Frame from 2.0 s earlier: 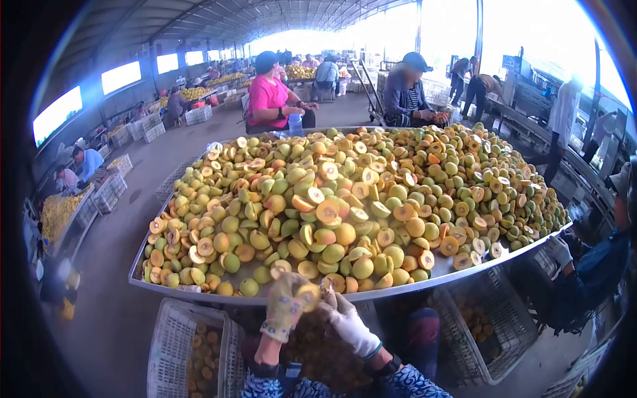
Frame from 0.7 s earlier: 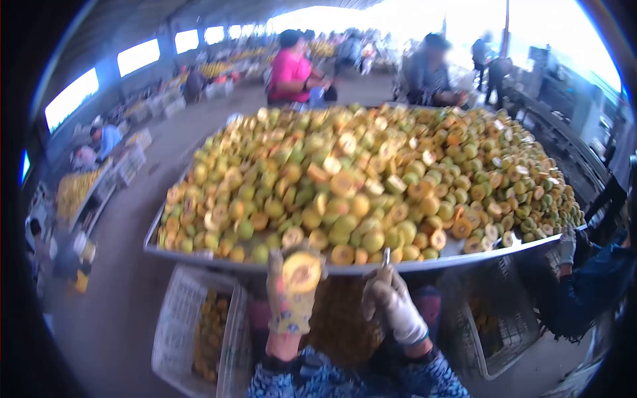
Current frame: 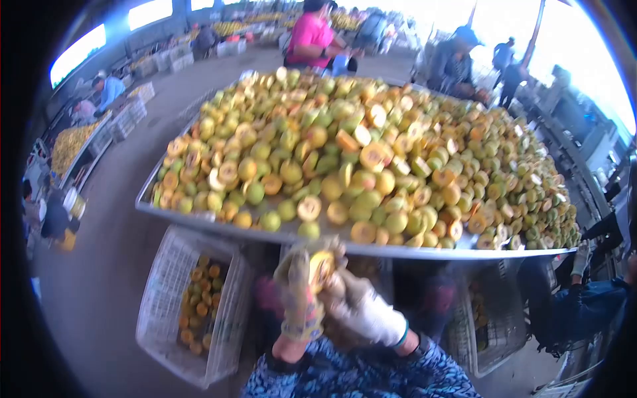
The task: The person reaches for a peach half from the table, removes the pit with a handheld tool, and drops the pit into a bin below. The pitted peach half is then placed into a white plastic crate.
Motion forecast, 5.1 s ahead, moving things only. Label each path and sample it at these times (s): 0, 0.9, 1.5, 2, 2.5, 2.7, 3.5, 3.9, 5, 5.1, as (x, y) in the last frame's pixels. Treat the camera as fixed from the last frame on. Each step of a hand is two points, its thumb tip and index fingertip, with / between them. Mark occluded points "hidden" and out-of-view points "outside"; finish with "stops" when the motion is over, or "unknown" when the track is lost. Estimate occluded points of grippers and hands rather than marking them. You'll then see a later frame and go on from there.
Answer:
metal loop pitting tool: (332, 282) (361, 281) (365, 288) (329, 321) (335, 316) (372, 291) (368, 292) (353, 293) (356, 314) (357, 320)
yellow-orange peach half: (320, 269) (393, 266) (368, 272) hidden hidden hidden hidden hidden hidden hidden
yellow-orange peach half: (310, 208) (310, 208) (310, 208) (310, 208) (324, 207) (337, 230) (352, 280) (342, 281) hidden hidden
left hand: (295, 256)/(319, 249) (402, 242)/(402, 258) (358, 244)/(377, 264) (215, 238)/(203, 223) (326, 212)/(318, 194) (345, 225)/(330, 216) (336, 261)/(352, 262) (320, 263)/(346, 262) (375, 288)/(370, 298) (370, 301)/(364, 311)
right hand: (326, 297)/(323, 282) (355, 299)/(345, 293) (370, 308)/(366, 315) (332, 334)/(341, 327) (343, 324)/(341, 321) (366, 310)/(366, 294) (361, 321)/(357, 312) (350, 311)/(355, 305) (352, 332)/(353, 335) (358, 336)/(359, 341)

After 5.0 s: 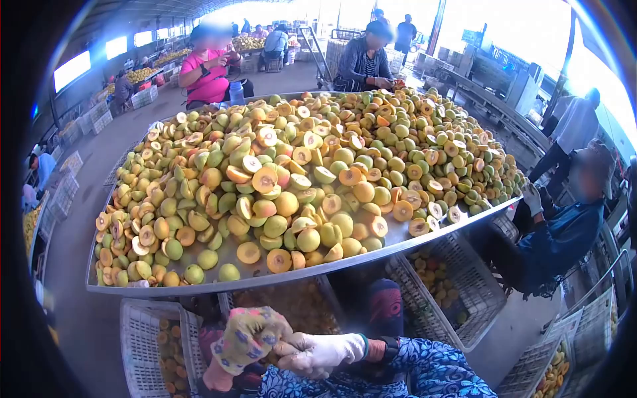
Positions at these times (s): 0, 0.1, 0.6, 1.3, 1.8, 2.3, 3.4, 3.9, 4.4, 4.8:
metal loop pitting tool: (282, 348) (282, 356) (255, 362) (288, 355) (281, 348) (239, 343) (251, 356) (251, 354) (241, 349) (268, 348)
yellow-green peach half: (207, 259) (207, 259) (207, 259) (207, 259) (190, 259) (221, 334) (236, 345) (237, 342) (229, 339) (162, 345)
left hand: (280, 323)/(283, 332) (280, 337)/(282, 346) (251, 354)/(263, 352) (156, 301)/(141, 287) (188, 252)/(192, 244) (194, 325)/(214, 308) (225, 341)/(244, 332) (214, 324)/(248, 333) (214, 317)/(249, 338) (150, 331)/(160, 329)
right hand: (282, 367)/(288, 368) (287, 371)/(294, 374) (265, 378)/(273, 383) (299, 368)/(297, 359) (283, 358)/(288, 349) (243, 359)/(252, 350) (254, 369)/(260, 373) (254, 373)/(260, 374) (253, 368)/(261, 374) (277, 353)/(280, 351)

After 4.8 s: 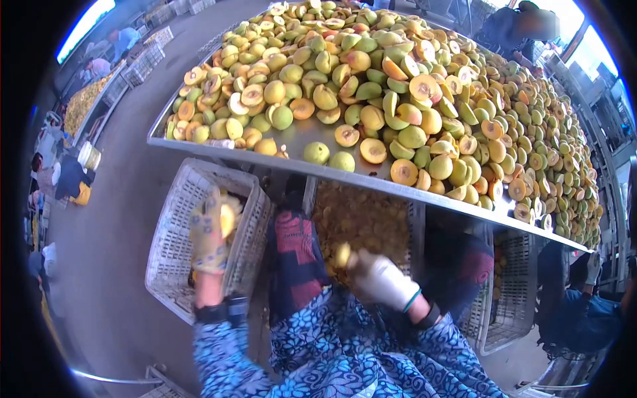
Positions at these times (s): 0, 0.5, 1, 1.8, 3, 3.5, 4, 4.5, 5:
metal loop pitting tool: (350, 260) (345, 271) (370, 240) (360, 240) (366, 267) (348, 253) (327, 238) (354, 280) (361, 258)
yellow-green peach half: (317, 153) (323, 148) (330, 168) (352, 229) hidden (348, 235) (311, 206) hidden hidden
left hand: (220, 198)/(233, 199) (325, 154)/(324, 134) (287, 131)/(336, 140) (334, 206)/(352, 197) (384, 230)/(379, 237) (339, 191)/(365, 225) (292, 164)/(320, 187) (221, 164)/(214, 141) (293, 109)/(293, 104)
right hand: (358, 270)/(360, 268) (346, 283)/(352, 274) (368, 265)/(374, 258) (356, 261)/(356, 251) (363, 286)/(367, 294) (351, 273)/(359, 287) (335, 269)/(342, 279) (353, 291)/(359, 282) (363, 277)/(373, 270)

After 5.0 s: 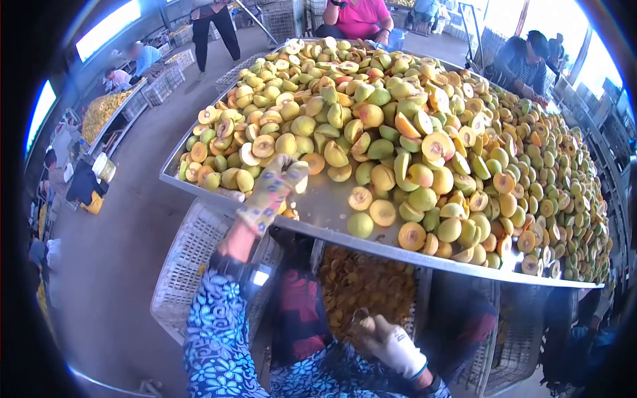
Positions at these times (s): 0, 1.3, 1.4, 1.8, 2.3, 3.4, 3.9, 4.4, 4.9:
metal loop pitting tool: (363, 320) (363, 325) (364, 321) (371, 316) (379, 313) (364, 313) (362, 326) (375, 299) (396, 277)
green peach half: (295, 175) (363, 324) (364, 319) (371, 302) hidden (366, 298) hidden hidden hidden
yellow peach half: hidden hidden hidden hidden hidden hidden hidden (306, 191) (363, 299)
left hand: (302, 174)/(302, 166) (345, 298)/(368, 300) (348, 296)/(369, 297) (364, 287)/(375, 287) (382, 275)/(388, 281) (362, 266)/(383, 295) (229, 248)/(220, 224) (302, 208)/(306, 186) (350, 279)/(367, 276)
right hand: (363, 337)/(374, 331) (355, 343)/(352, 328) (357, 337)/(354, 325) (361, 335)/(352, 325) (366, 332)/(363, 330) (374, 338)/(370, 351) (359, 340)/(367, 330) (366, 318)/(366, 309) (373, 301)/(372, 280)

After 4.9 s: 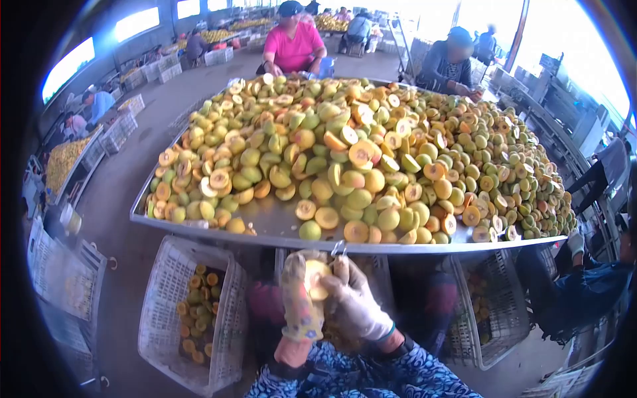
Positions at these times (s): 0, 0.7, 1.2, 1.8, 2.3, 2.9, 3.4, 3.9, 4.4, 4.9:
metal loop pitting tool: (339, 256) (324, 298) (327, 304) (338, 313) (331, 316) (316, 297) (333, 334) (293, 294) (369, 274) (349, 303)
yellow peach half: (317, 279) (316, 287) (322, 293) (343, 298) (337, 304) (323, 281) (176, 299) (261, 280) (299, 302) hidden
left hand: (302, 262)/(316, 260) (289, 271)/(313, 266) (304, 275)/(325, 278) (338, 283)/(350, 289) (346, 291)/(348, 301) (317, 274)/(315, 251) (168, 276)/(167, 279) (277, 269)/(272, 260) (296, 273)/(301, 294) (260, 215)/(255, 200)
right hand: (325, 278)/(322, 263) (320, 316)/(326, 311) (327, 317)/(324, 317) (338, 322)/(330, 328) (340, 323)/(342, 339) (322, 306)/(334, 322) (336, 339)/(340, 332) (304, 310)/(300, 280) (360, 292)/(365, 271) (355, 313)/(357, 300)

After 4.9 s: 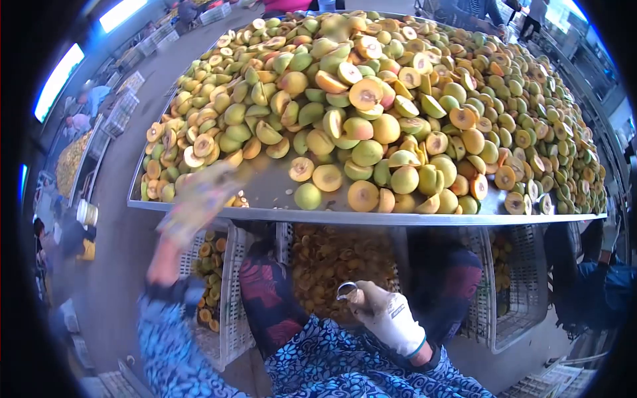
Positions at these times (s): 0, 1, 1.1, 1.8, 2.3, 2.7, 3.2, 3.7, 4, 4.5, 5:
metal loop pitting tool: (349, 293) (328, 315) (327, 315) (337, 319) (337, 303) (333, 280) (415, 224) (466, 227) (483, 224) (479, 222) (477, 223)
yellow peach half: (302, 169) (315, 307) (313, 311) (329, 315) (340, 295) (213, 251) hidden hidden hidden hidden hidden
left hand: (235, 191)/(231, 171) (290, 288)/(321, 278) (290, 293)/(322, 281) (307, 297)/(337, 290) (346, 271)/(348, 290) (195, 220)/(216, 226) (346, 301)/(339, 295) (324, 274)/(321, 271) (345, 236)/(343, 231) (321, 286)/(317, 288) (320, 295)/(318, 294)
right hand: (356, 305)/(358, 289) (322, 332)/(332, 319) (318, 331)/(330, 316) (335, 339)/(336, 335) (346, 322)/(354, 334) (343, 305)/(350, 296) (398, 252)/(400, 249) (440, 242)/(439, 242) (462, 232)/(454, 230) (458, 231)/(451, 231) (456, 231)/(450, 232)

